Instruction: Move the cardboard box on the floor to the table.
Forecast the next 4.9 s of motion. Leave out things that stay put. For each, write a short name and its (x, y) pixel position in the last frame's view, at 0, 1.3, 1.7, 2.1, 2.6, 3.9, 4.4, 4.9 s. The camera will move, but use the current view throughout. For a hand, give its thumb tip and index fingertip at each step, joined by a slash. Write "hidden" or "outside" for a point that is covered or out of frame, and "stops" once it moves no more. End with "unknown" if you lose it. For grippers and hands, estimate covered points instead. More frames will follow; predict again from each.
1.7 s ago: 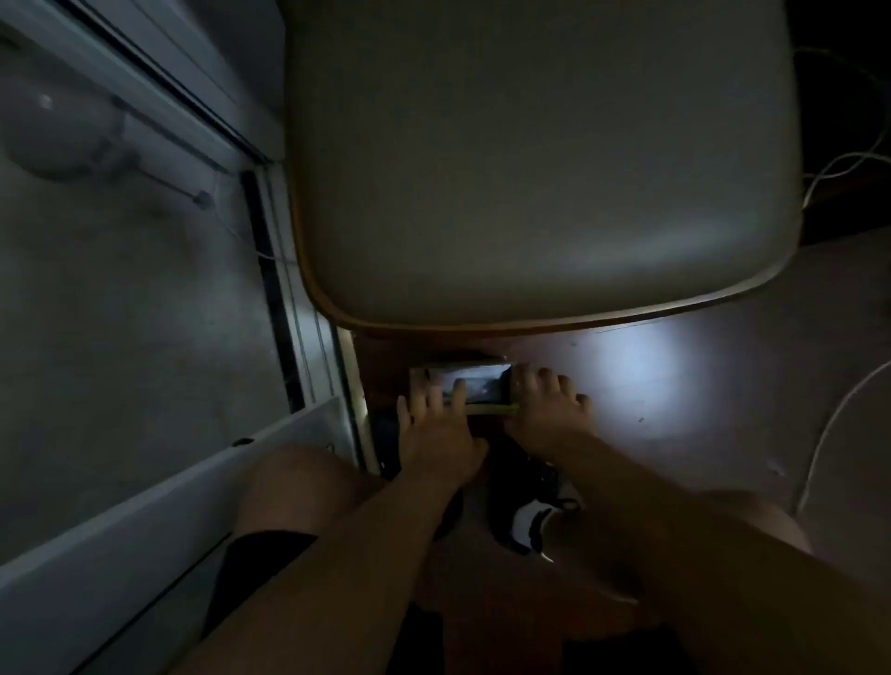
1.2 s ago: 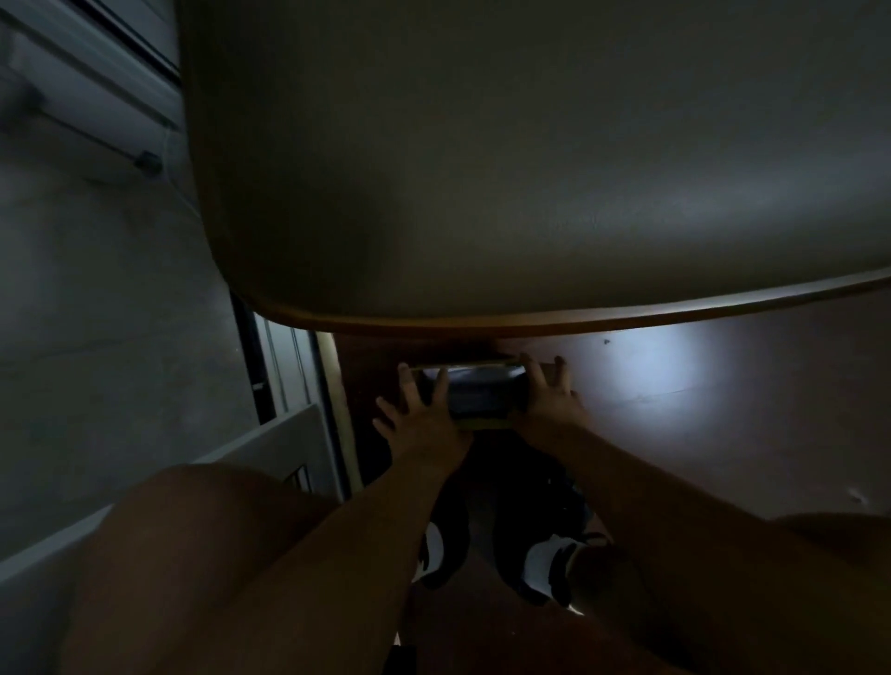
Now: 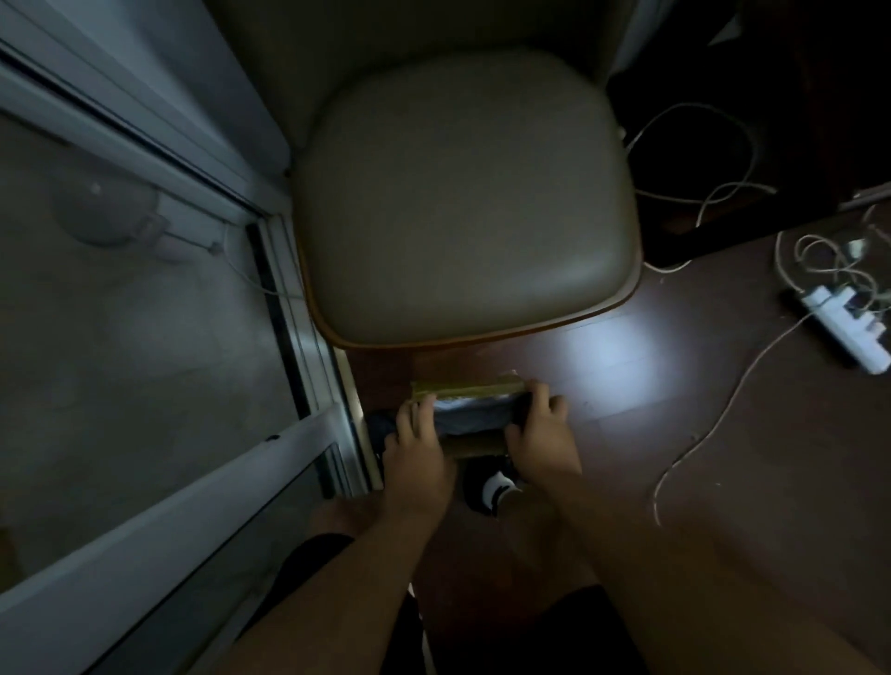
small cardboard box with yellow tape: (471, 418) outside outside outside outside hidden outside hidden
left hand: (443, 455)/(429, 397) (816, 406)/(814, 172) outside outside outside unknown
right hand: (511, 419)/(525, 384) outside outside outside outside unknown

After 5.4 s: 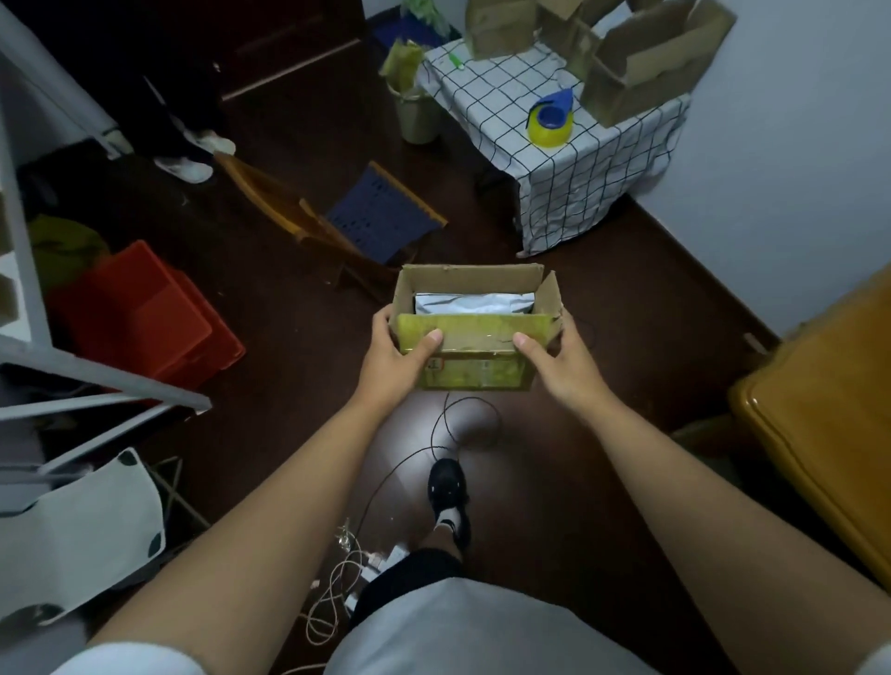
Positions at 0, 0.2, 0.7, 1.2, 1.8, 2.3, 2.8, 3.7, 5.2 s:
small cardboard box with yellow tape: (475, 327) (458, 270) (452, 176) (502, 114) (515, 7) outside outside outside (529, 3)
left hand: (438, 333)/(405, 307) (421, 274)/(393, 247) (416, 182)/(386, 163) (475, 116)/(448, 103) (486, 5)/outside outside outside outside outside
right hand: (514, 336)/(536, 303) (494, 282)/(520, 253) (485, 179)/(514, 160) (531, 111)/(541, 113) outside/(552, 6) outside outside outside (534, 8)/(555, 13)

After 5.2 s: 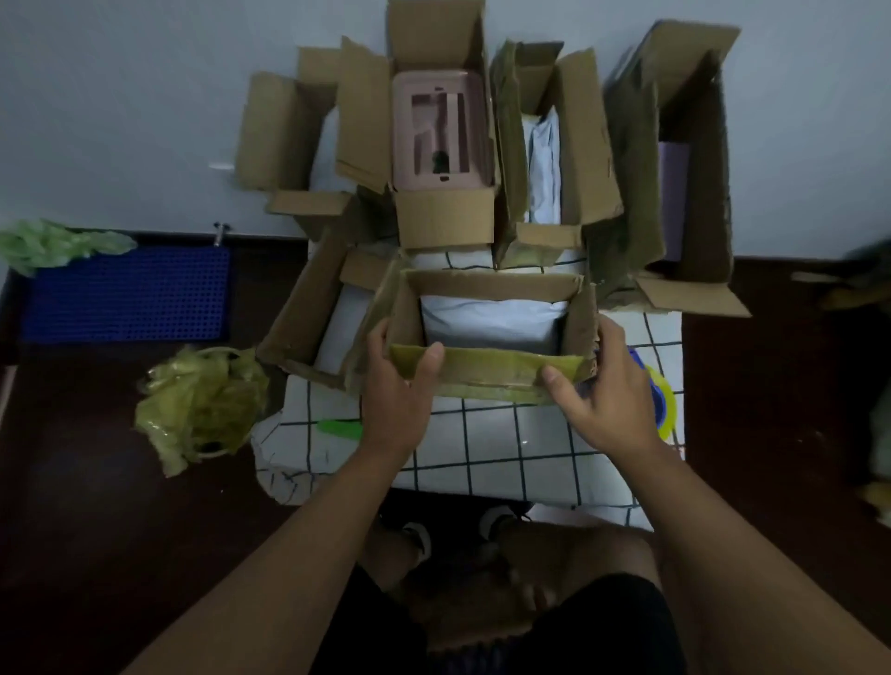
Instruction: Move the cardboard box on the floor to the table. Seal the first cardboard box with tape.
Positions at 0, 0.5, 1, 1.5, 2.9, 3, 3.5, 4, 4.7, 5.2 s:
small cardboard box with yellow tape: (490, 338) (475, 401) (506, 526) (500, 506) (494, 465) (492, 462) (488, 464) (503, 467) (513, 440) (528, 455)
blue tape dispenser with yellow roll: (650, 397) (650, 397) (650, 397) (650, 397) (650, 397) (650, 397) (650, 397) (650, 397) (628, 382) (673, 395)
left hand: (438, 343)/(395, 314) (424, 371)/(409, 364) (439, 489)/(439, 459) (452, 488)/(455, 424) (451, 426)/(418, 383) (453, 426)/(413, 379) (467, 436)/(444, 431) (490, 473)/(479, 411) (497, 439)/(485, 390) (513, 454)/(506, 402)
right hand: (549, 368)/(577, 322) (547, 372)/(545, 358) (572, 526)/(579, 446) (569, 505)/(573, 439) (547, 433)/(551, 412) (545, 432)/(574, 388) (530, 434)/(521, 401) (519, 474)/(536, 405) (584, 431)/(611, 408) (650, 464)/(671, 450)

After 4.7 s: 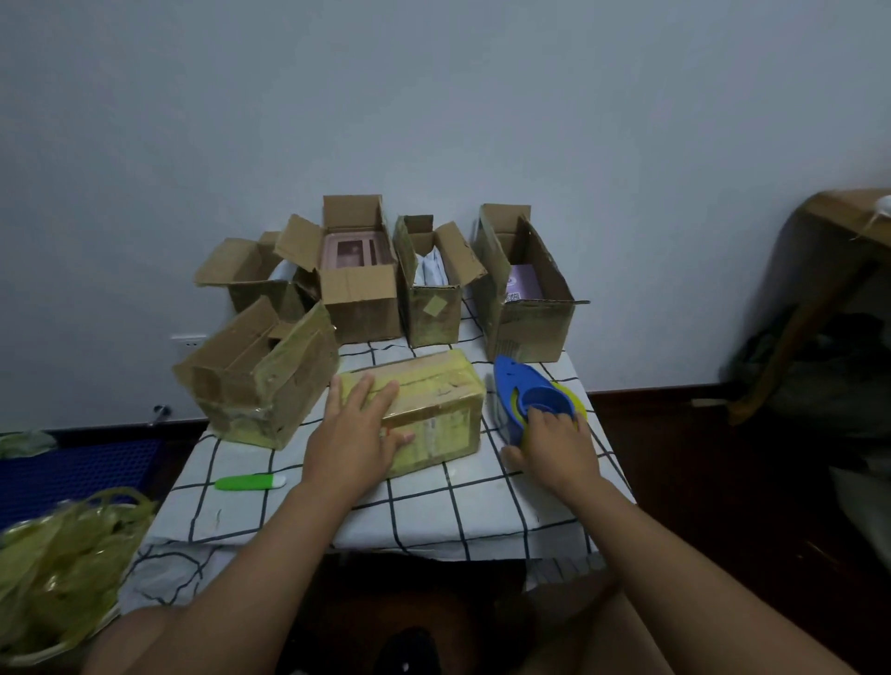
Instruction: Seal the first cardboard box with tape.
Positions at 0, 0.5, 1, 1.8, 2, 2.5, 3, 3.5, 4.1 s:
blue tape dispenser with yellow roll: (536, 398) (542, 334) (465, 338) (466, 341) (465, 345) (484, 335) (500, 328) (502, 324) (525, 322)
left hand: (409, 424)/(392, 377) (426, 433)/(412, 380) (391, 345)/(381, 318) (347, 244)/(383, 266) (303, 242)/(351, 261) (305, 287)/(317, 294) (290, 264)/(334, 313) (315, 326)/(327, 324) (340, 337)/(343, 334)
right hand: (506, 442)/(527, 420) (538, 377)/(551, 362) (482, 350)/(472, 330) (491, 340)/(480, 335) (483, 315)/(482, 327) (501, 293)/(500, 314) (507, 265)/(514, 303) (498, 259)/(508, 297) (524, 261)/(540, 299)

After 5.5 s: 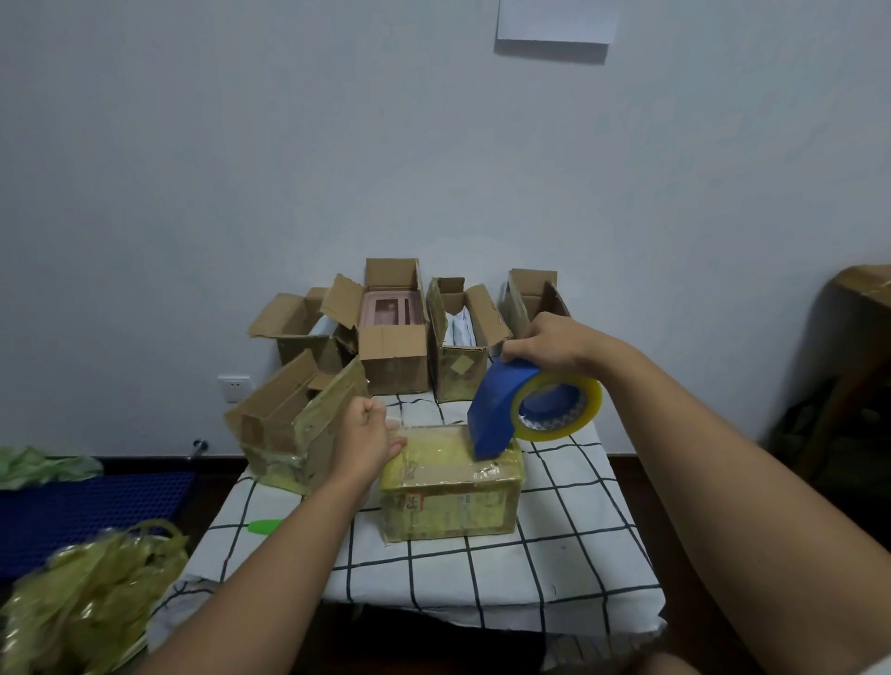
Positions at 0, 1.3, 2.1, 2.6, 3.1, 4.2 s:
blue tape dispenser with yellow roll: (532, 404) (530, 414) (534, 420) (538, 432) (544, 437) (609, 466)
left hand: (377, 403)/(385, 413) (376, 460)/(381, 468) (412, 453)/(405, 428) (485, 478)/(464, 422) (495, 489)/(472, 424) (492, 493)/(483, 439)
right hand: (497, 348)/(517, 373) (493, 360)/(512, 380) (504, 368)/(514, 384) (506, 382)/(525, 404) (529, 386)/(512, 383) (607, 452)/(585, 415)

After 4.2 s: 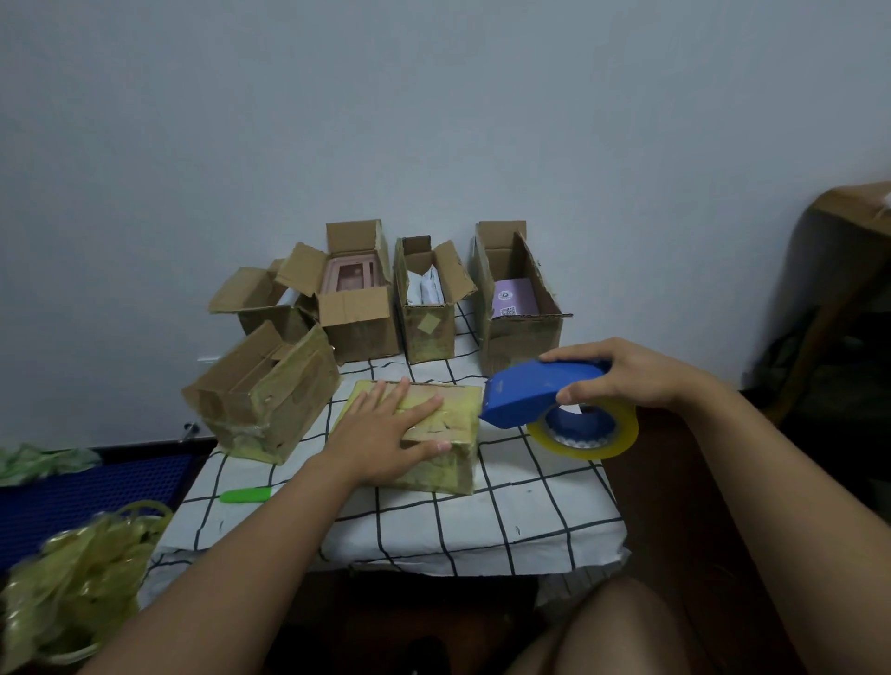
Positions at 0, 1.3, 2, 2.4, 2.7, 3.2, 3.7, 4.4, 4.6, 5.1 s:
blue tape dispenser with yellow roll: (560, 406) (614, 483) (562, 476) (548, 460) (547, 454) (585, 447) (533, 424) (505, 419) stops
left hand: (446, 444)/(441, 393) (473, 447)/(481, 398) (491, 432)/(476, 400) (482, 432)/(476, 397) (483, 430)/(478, 396) (457, 440)/(478, 396) (441, 462)/(440, 395) (429, 458)/(437, 400) (421, 463)/(428, 396) (437, 465)/(429, 395)
right hand: (555, 393)/(536, 359) (608, 469)/(594, 422) (532, 454)/(528, 424) (507, 434)/(508, 413) (498, 425)/(507, 417) (541, 412)/(552, 403) (513, 392)/(530, 370) (496, 397)/(521, 374) stops

